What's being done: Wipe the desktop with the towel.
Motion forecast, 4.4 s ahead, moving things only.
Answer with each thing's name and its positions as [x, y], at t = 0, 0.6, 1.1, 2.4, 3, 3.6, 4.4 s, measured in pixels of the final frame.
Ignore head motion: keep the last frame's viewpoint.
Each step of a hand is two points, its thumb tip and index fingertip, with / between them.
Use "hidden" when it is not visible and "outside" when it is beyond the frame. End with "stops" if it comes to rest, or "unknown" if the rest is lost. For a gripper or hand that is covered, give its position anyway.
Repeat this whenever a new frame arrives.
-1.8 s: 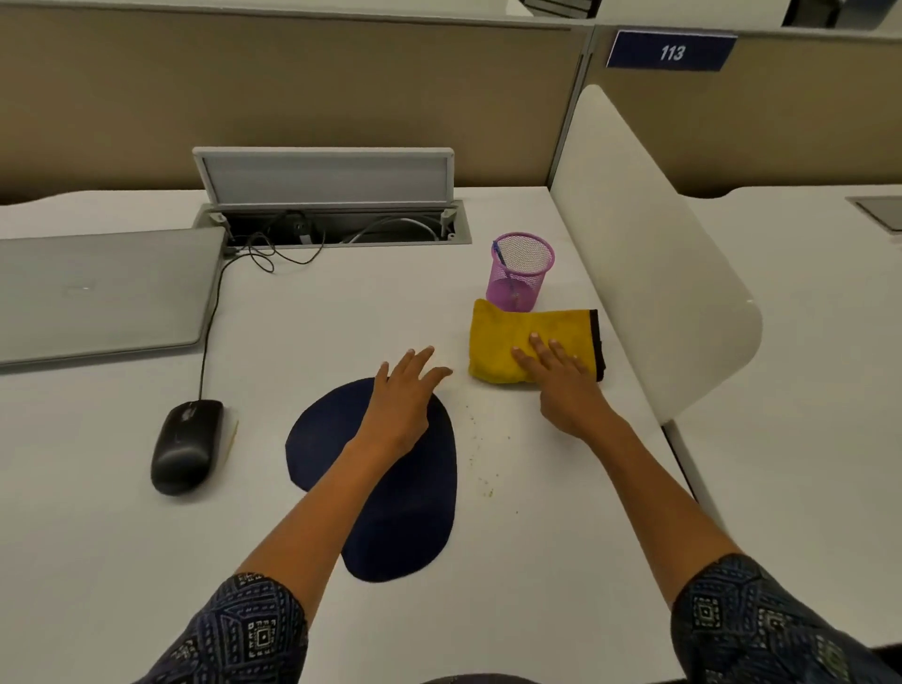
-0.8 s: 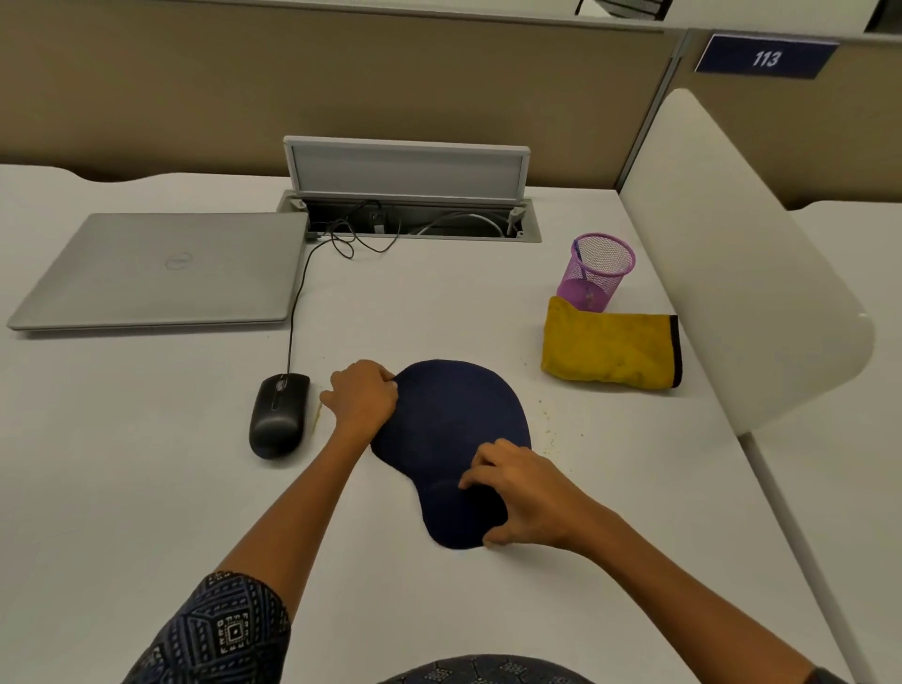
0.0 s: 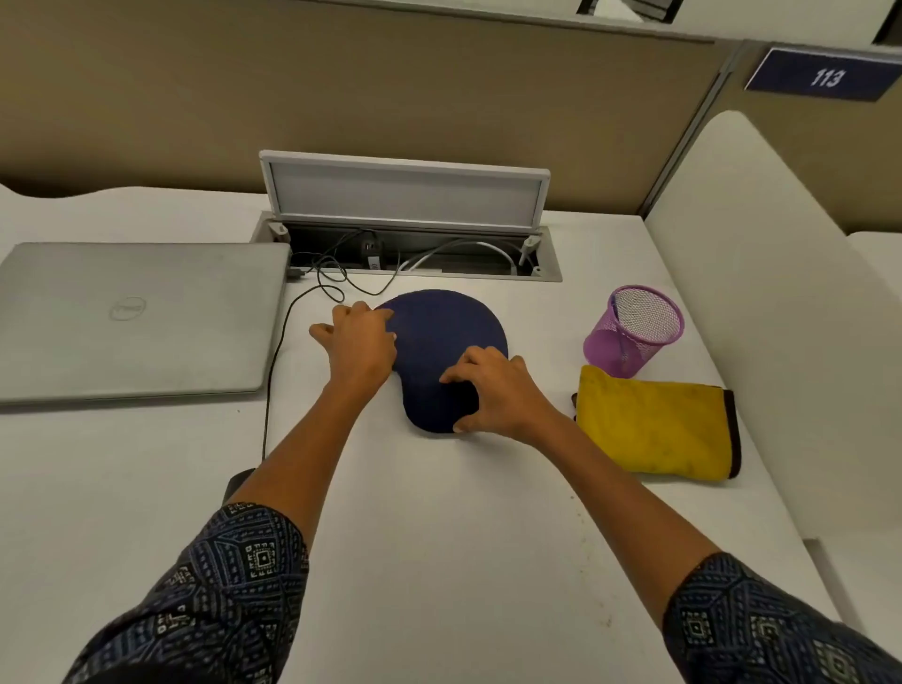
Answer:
yellow towel with black trim: [657, 426] [657, 426] [657, 421] [298, 393] [232, 463] [415, 669] [545, 508]
black wired mouse: [240, 487] [240, 487] [265, 490] [189, 394] [225, 390] [275, 453] [298, 475]
left hand: [385, 328]/[386, 311] [373, 433]/[363, 405] [313, 523]/[260, 478] [165, 422]/[93, 378] [198, 426]/[137, 368] [286, 493]/[219, 441] [332, 521]/[261, 469]
right hand: [449, 422]/[440, 376] [524, 379]/[523, 357] [643, 450]/[618, 394] [285, 403]/[261, 368] [260, 443]/[237, 424] [452, 682]/outside [547, 532]/[509, 481]

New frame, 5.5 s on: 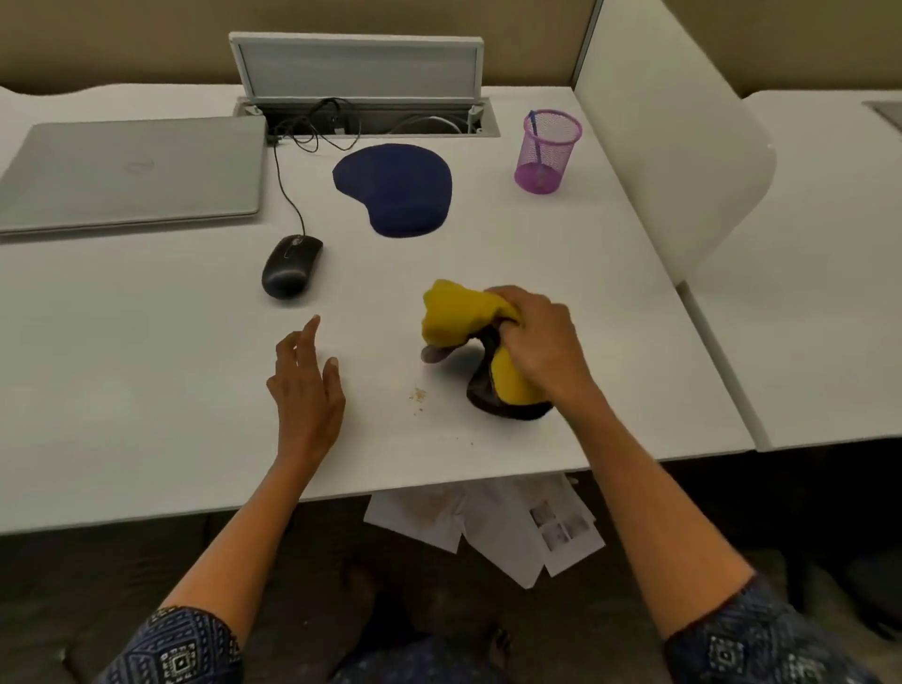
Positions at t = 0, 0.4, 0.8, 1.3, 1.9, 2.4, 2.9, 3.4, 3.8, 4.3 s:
yellow towel with black trim: [486, 343] [447, 306] [452, 409] [546, 549] [559, 402] [531, 325] [518, 528] [521, 513] [526, 467] [507, 340]
left hand: [328, 361]/[314, 319] [312, 354]/[303, 313] [321, 368]/[314, 328] [382, 428]/[393, 387] [366, 428]/[374, 383] [326, 400]/[334, 356] [382, 417]/[391, 376] [395, 433]/[405, 390] [489, 410]/[480, 383] [442, 307]/[452, 280]
right hand: [514, 308]/[492, 274] [442, 327]/[404, 301] [457, 431]/[413, 411] [560, 573]/[505, 549] [596, 402]/[550, 373] [537, 344]/[507, 312] [537, 558]/[492, 527] [574, 533]/[531, 486] [542, 442]/[512, 415] [496, 351]/[501, 315]

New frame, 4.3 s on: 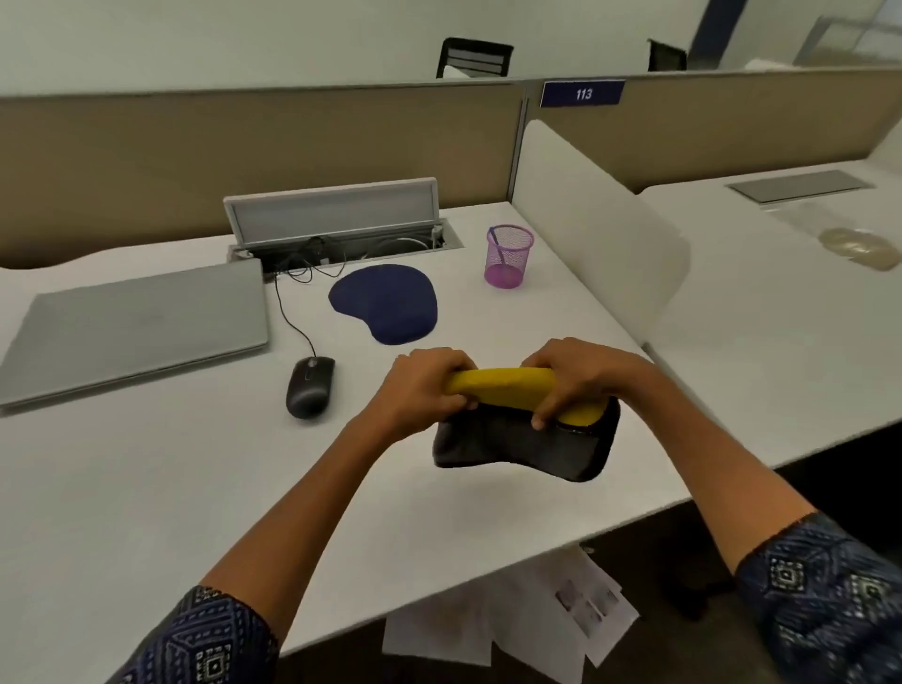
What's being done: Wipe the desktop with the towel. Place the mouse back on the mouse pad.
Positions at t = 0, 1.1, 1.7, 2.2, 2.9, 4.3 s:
yellow towel with black trim: [526, 416] [516, 324] [526, 320] stops
black wired mouse: [310, 386] [310, 386] [310, 386] [313, 374] [373, 291] [386, 291]
left hand: [474, 398]/[477, 374] [521, 335]/[501, 306] [440, 326]/[426, 298] [332, 381]/[293, 366] [394, 283]/[343, 276] [407, 301]/[371, 287]
right hand: [528, 427]/[523, 395] [531, 342]/[521, 308] [479, 342]/[482, 304] [411, 351]/[409, 322] [417, 363]/[424, 347] [419, 363]/[424, 342]

